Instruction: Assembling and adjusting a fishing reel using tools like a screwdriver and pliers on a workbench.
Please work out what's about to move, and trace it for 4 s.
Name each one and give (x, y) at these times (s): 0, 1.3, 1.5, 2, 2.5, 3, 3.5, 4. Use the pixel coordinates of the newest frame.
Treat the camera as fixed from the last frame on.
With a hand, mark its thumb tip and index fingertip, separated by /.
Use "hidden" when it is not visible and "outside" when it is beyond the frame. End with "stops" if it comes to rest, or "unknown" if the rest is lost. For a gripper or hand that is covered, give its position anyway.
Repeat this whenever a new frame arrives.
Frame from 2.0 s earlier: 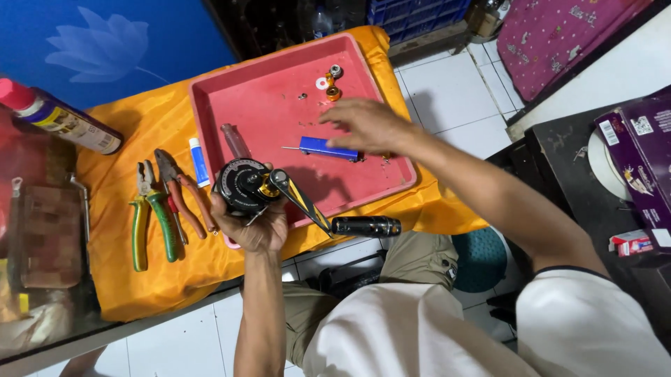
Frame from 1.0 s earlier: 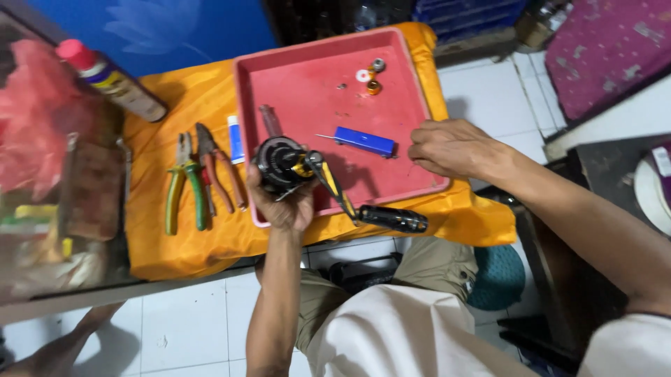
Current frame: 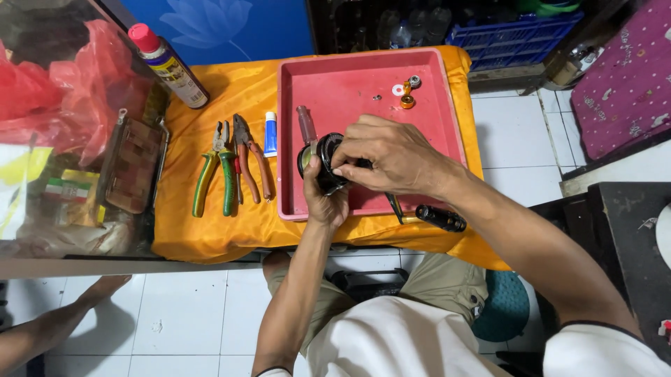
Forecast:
blue folding screwdriver set: (384, 150) (384, 150) (384, 150) (384, 150) (384, 150) (384, 150) (381, 146) (397, 116)
left hand: (310, 154)/(336, 147) (328, 152)/(336, 149) (328, 151)/(335, 149) (320, 150)/(346, 143) (322, 151)/(339, 142) (318, 147)/(323, 145) (319, 154)/(317, 146) (351, 162)/(331, 147)
right hand: (338, 170)/(343, 169) (340, 179)/(345, 171) (342, 176)/(346, 168) (345, 178)/(348, 158) (339, 169)/(342, 159) (353, 149)/(351, 147) (376, 162)/(373, 132) (398, 128)/(370, 106)

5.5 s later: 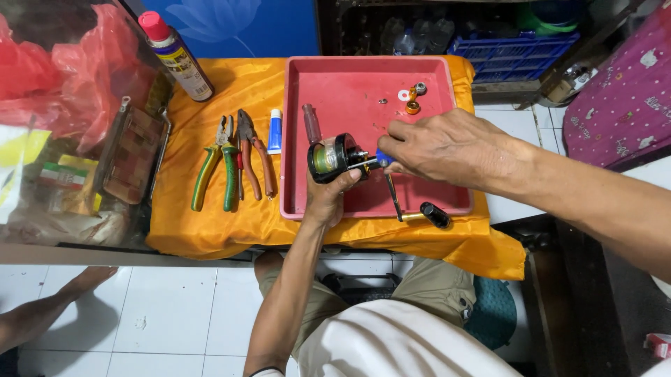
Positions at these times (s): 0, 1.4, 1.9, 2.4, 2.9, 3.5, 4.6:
right hand: (390, 170)/(399, 151) (377, 173)/(381, 152) (388, 168)/(392, 155) (385, 176)/(393, 163) (382, 157)/(393, 157) (401, 186)/(387, 149) (396, 178)/(376, 142)

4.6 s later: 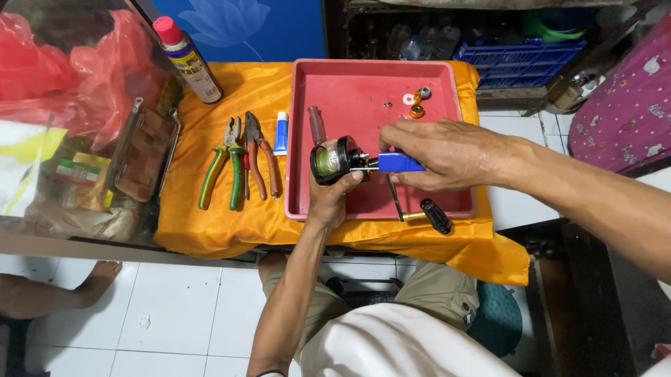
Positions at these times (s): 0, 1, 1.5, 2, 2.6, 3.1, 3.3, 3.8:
right hand: (397, 180)/(377, 145) (401, 185)/(382, 151) (399, 179)/(374, 132) (397, 175)/(387, 152) (392, 182)/(383, 157) (388, 167)/(390, 156) (389, 180)/(389, 152) (389, 181)/(394, 159)

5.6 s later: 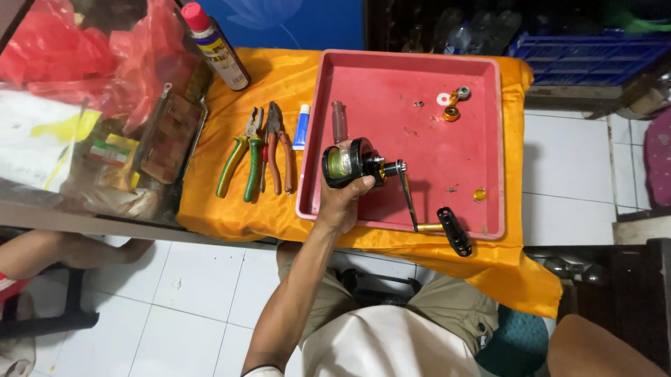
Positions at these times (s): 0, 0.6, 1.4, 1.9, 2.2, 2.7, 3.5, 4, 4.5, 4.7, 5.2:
blue folding screwdriver set: hidden (440, 203) (411, 189) (409, 188) (406, 188) (439, 200) (424, 182) (422, 187) (420, 191) (417, 186) (421, 183)
left hand: (381, 176)/(355, 147) (378, 180)/(354, 154) (379, 182)/(359, 164) (377, 184)/(355, 162) (378, 183)/(355, 164) (388, 193)/(363, 149) (386, 191)/(361, 147) (382, 189)/(358, 147) (385, 191)/(359, 155) (387, 194)/(358, 156) (386, 192)/(359, 146)
right hand: (627, 270)/(634, 247) (412, 215)/(407, 179) (398, 210)/(374, 185) (404, 202)/(387, 190) (402, 205)/(388, 193) (397, 190)/(412, 187) (404, 197)/(419, 195) (412, 206)/(414, 183) (401, 204)/(410, 196) (405, 182)/(421, 196) (407, 201)/(407, 176)

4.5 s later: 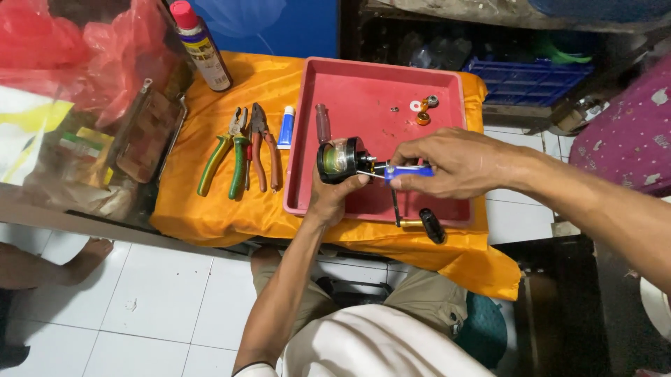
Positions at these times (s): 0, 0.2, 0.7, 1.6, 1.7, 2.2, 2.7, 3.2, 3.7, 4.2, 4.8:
black and gold fishing reel: (343, 159) (345, 160) (345, 160) (346, 163) (346, 162) (346, 161) (348, 162) (326, 168) (328, 175) (325, 174) (330, 181)
blue folding screwdriver set: (412, 173) (410, 169) (413, 166) (410, 180) (412, 179) (412, 181) (415, 185) (418, 137) (403, 153) stops
left hand: (377, 177)/(351, 146) (379, 180)/(351, 146) (377, 180)/(350, 139) (379, 183)/(350, 147) (379, 185)/(350, 150) (375, 181)/(346, 148) (379, 182)/(350, 144) (289, 158)/(331, 149) (298, 165)/(337, 151) (298, 166)/(336, 150) (301, 168)/(341, 151)
right hand: (397, 184)/(402, 179) (400, 164)/(412, 179) (401, 182)/(398, 162) (401, 180)/(380, 176) (400, 180)/(379, 176) (395, 172)/(376, 176) (398, 173)/(384, 182) (409, 139)/(395, 123) (435, 159)/(436, 147) (454, 189)/(464, 187) (443, 168)/(462, 165)

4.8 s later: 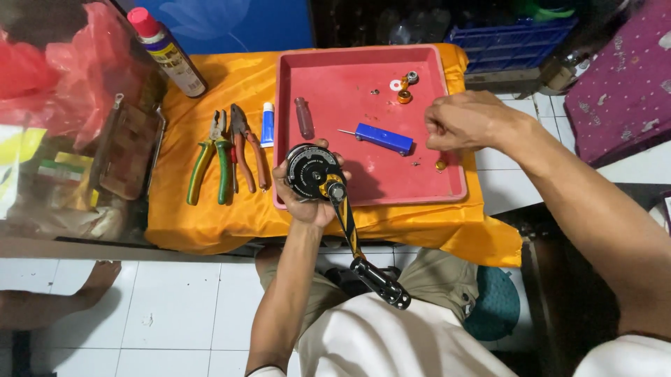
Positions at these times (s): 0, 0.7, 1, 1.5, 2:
black and gold fishing reel: (315, 174) (300, 171) (302, 172) (305, 174) (307, 175)
right hand: (427, 144)/(446, 138) (345, 177)/(334, 163) (340, 170)/(332, 164) (338, 169)/(334, 149) (336, 169)/(327, 150)

